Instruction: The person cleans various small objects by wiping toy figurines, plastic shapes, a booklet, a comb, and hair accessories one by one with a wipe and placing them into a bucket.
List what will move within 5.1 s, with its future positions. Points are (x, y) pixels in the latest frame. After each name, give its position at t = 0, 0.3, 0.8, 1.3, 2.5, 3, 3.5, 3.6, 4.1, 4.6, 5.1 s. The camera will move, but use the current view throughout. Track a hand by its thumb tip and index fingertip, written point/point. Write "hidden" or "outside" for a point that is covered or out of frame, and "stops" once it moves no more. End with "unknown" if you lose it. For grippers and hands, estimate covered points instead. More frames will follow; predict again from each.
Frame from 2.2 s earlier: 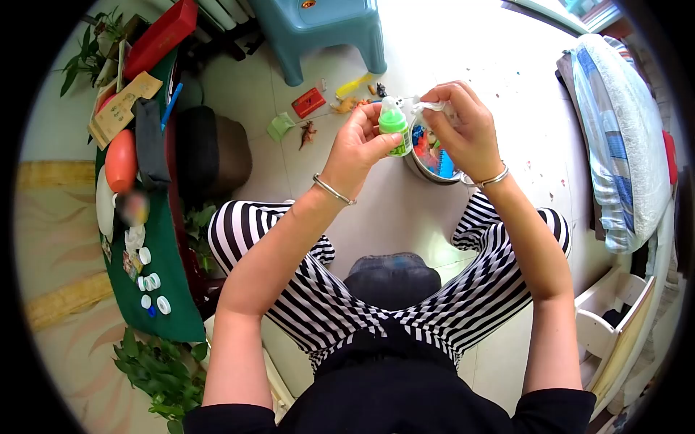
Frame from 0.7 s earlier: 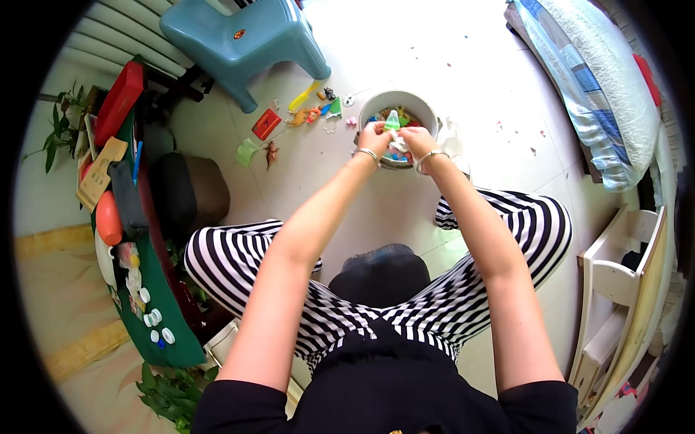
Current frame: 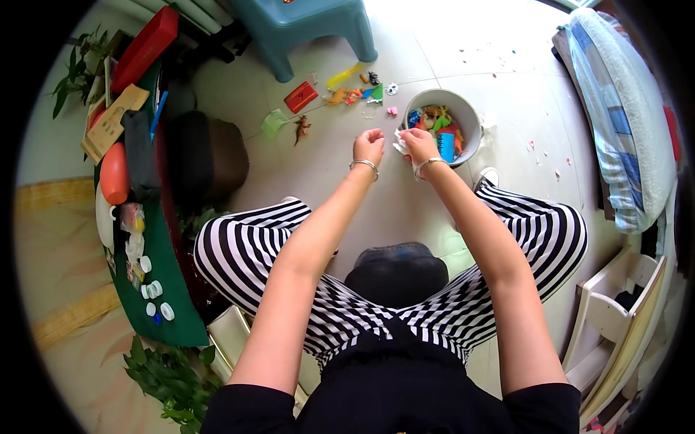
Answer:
white wipe: (401, 143) (364, 120) (363, 107) (364, 113) (427, 74) (434, 67) (432, 75) (413, 89) (408, 87) (406, 88) (393, 109)
red cartoon figurine: (352, 97) (352, 97) (355, 92) (356, 101) (386, 93) (393, 90) (386, 89) (384, 95) (381, 95) (389, 108) (376, 89)
left hand: (384, 138)/(380, 130) (350, 122)/(347, 117) (356, 99)/(351, 90) (357, 103)/(360, 103) (384, 97)/(385, 82) (391, 96)/(392, 78) (371, 81)/(388, 73) (372, 84)/(389, 78) (372, 82)/(386, 77) (382, 91)/(400, 82) (362, 82)/(379, 75)
right hand: (401, 133)/(397, 136) (363, 113)/(363, 113) (361, 101)/(363, 101) (361, 104)/(362, 111) (421, 79)/(424, 72) (426, 77)/(429, 70) (426, 78)/(432, 71) (413, 90)/(417, 82) (414, 86)/(416, 76) (411, 85)/(416, 76) (400, 106)/(403, 92)

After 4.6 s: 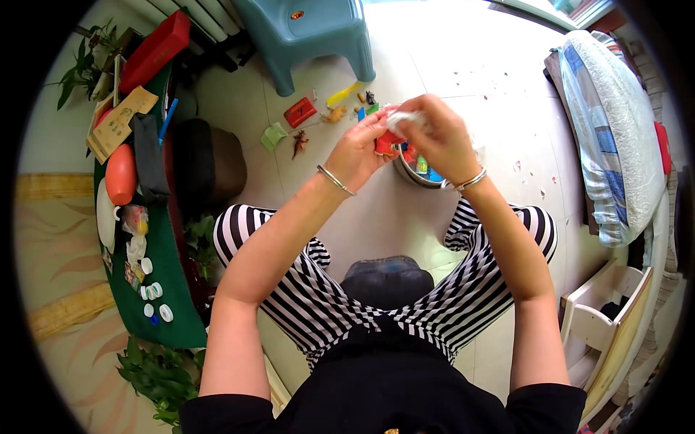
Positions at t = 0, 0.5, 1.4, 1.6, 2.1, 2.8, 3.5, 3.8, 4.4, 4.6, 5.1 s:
white wipe: (403, 120) (391, 138) (413, 118) (409, 119) (409, 138) (427, 156) (438, 167) (420, 166) (317, 153) (309, 147) (330, 149)
red cartoon figurine: (388, 138) (378, 119) (386, 129) (387, 133) (388, 128) (403, 133) (423, 152) stops
left hand: (382, 121)/(398, 112) (365, 111)/(380, 105) (388, 127)/(391, 117) (400, 144)/(395, 124) (381, 122)/(396, 119) (407, 142)/(410, 131) (431, 154)/(432, 149) (409, 161)/(405, 153) (305, 151)/(300, 148) (302, 144)/(295, 143) (316, 148)/(315, 150)
right hand: (408, 118)/(413, 109) (397, 136)/(400, 124) (407, 122)/(409, 113) (409, 121)/(411, 111) (410, 140)/(413, 130) (425, 147)/(419, 144) (437, 153)/(431, 156) (420, 153)/(414, 156) (313, 141)/(315, 150) (304, 135)/(307, 144) (323, 145)/(329, 147)

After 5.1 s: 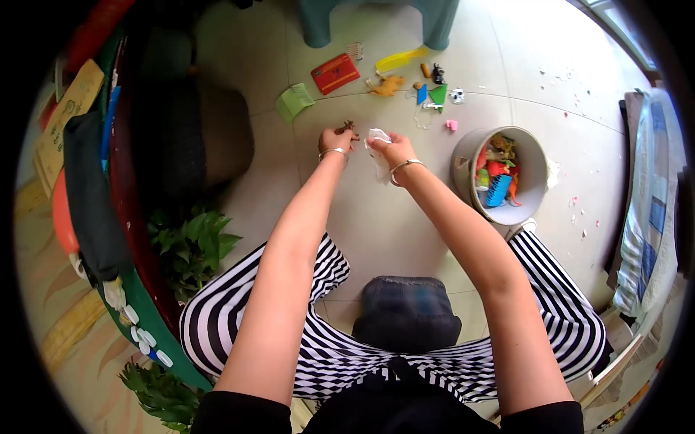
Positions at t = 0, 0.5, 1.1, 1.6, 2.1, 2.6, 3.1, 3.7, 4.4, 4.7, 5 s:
white wipe: (377, 145) (584, 242) (588, 310) (595, 324) (596, 324) (594, 301) (565, 320) (553, 334) (550, 304) (545, 317) (552, 332)
brown toy dinosaur: (345, 129) (498, 213) (540, 312) (535, 293) (539, 291) (545, 331) (538, 308) (529, 301) (525, 302) (515, 306) (521, 331)
left hand: (353, 132)/(351, 135) (503, 204)/(510, 192) (531, 331)/(547, 291) (524, 300)/(541, 278) (539, 306)/(550, 267) (556, 329)/(565, 302) (551, 295)/(554, 286) (545, 292)/(552, 278) (526, 295)/(553, 269) (516, 284)/(548, 285) (528, 307)/(556, 315)
right hand: (368, 140)/(375, 140) (580, 256)/(574, 230) (573, 325)/(586, 305) (587, 330)/(608, 317) (590, 329)/(604, 320) (592, 307)/(599, 289) (559, 326)/(578, 313) (549, 340)/(566, 329) (555, 305)/(568, 298) (546, 319)/(561, 314) (553, 334)/(566, 324)

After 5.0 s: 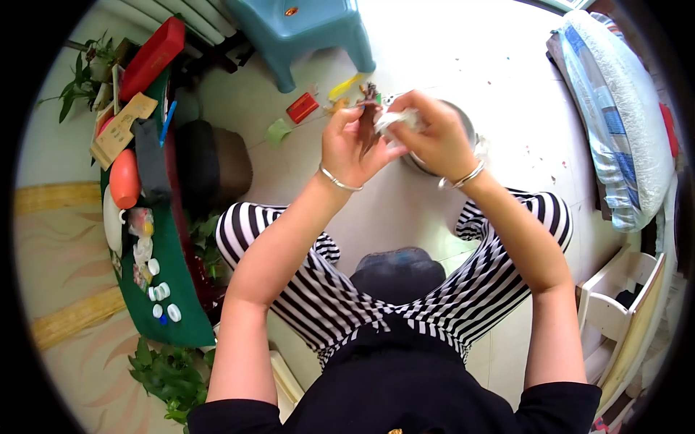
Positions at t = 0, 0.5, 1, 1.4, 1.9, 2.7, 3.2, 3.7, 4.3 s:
white wipe: (395, 120) (419, 158) (445, 172) (466, 167) (418, 161) (348, 121) (363, 128) (429, 158) (405, 119)
brown toy dinosaur: (367, 123) (394, 132) (433, 133) (455, 131) hidden hidden hidden hidden hidden
yellow toy camel: (338, 106) (338, 106) (338, 106) (338, 106) (338, 106) (339, 106) (359, 108) (395, 128) (407, 149)
left hand: (360, 109)/(380, 106) (386, 119)/(397, 114) (427, 140)/(426, 132) (454, 135)/(450, 128) (396, 145)/(392, 139) (335, 110)/(331, 108) (353, 117)/(352, 117) (386, 112)/(397, 112) (403, 128)/(405, 126)
right hand: (399, 123)/(400, 111) (410, 139)/(409, 146) (435, 152)/(427, 148) (460, 146)/(455, 148) (407, 141)/(405, 142) (342, 110)/(346, 111) (355, 109)/(353, 115) (401, 124)/(400, 125) (414, 119)/(419, 111)

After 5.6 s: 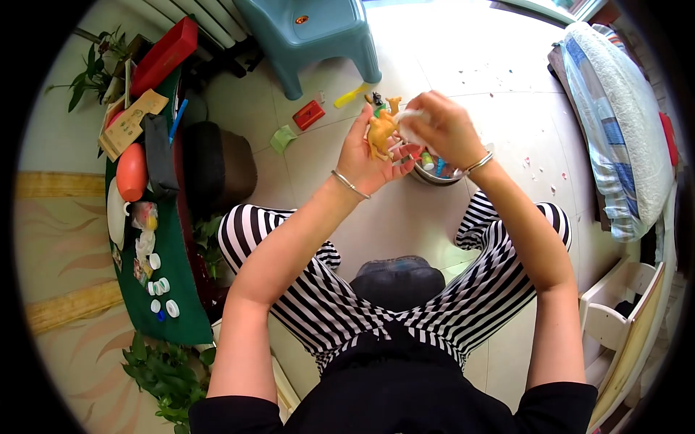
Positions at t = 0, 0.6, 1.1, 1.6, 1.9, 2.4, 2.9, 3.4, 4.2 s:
white wipe: (409, 123) (404, 117) (394, 151) (407, 112) (409, 112) (408, 120) (416, 116) (438, 103) (428, 190)
yellow toy camel: (381, 130) (387, 150) (364, 137) (384, 150) (381, 149) (383, 127) (387, 123) (386, 119) (402, 152)
left hand: (364, 108)/(401, 118) (381, 120)/(408, 126) (355, 115)/(368, 112) (381, 124)/(399, 130) (376, 123)/(393, 129) (394, 138)/(387, 115) (392, 137)/(383, 108) (387, 129)/(384, 110) (407, 169)/(402, 136)
right hand: (408, 123)/(414, 115) (410, 121)/(414, 112) (398, 154)/(402, 143) (412, 116)/(416, 108) (417, 117)/(422, 108) (410, 119)/(415, 109) (417, 114)/(423, 107) (436, 98)/(443, 91) (414, 163)/(409, 161)

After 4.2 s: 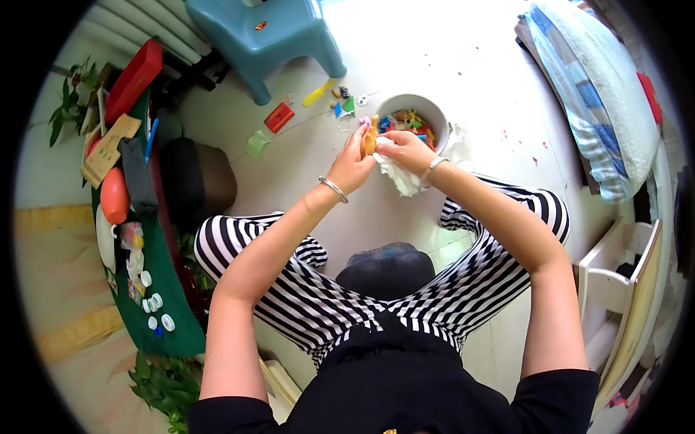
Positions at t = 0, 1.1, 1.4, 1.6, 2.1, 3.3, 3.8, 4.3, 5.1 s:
white wipe: (397, 171) (352, 130) (340, 122) (337, 119) (338, 132) (365, 136) (387, 167) (397, 201) (373, 191)
yellow toy camel: (369, 139) (405, 138) stops
left hand: (373, 154)/(364, 122) (339, 119)/(336, 113) (321, 114)/(320, 111) (329, 108)/(326, 104) (333, 121)/(331, 117) (352, 138)/(361, 131) (359, 143)/(362, 138) (365, 174)/(365, 173) (372, 167)/(373, 164)
right hand: (378, 147)/(374, 146) (350, 111)/(350, 114) (339, 109)/(339, 111) (337, 107)/(336, 109) (335, 117)/(334, 120) (363, 131)/(372, 130) (384, 135)/(386, 144) (399, 175)/(398, 184) (374, 169)/(373, 171)

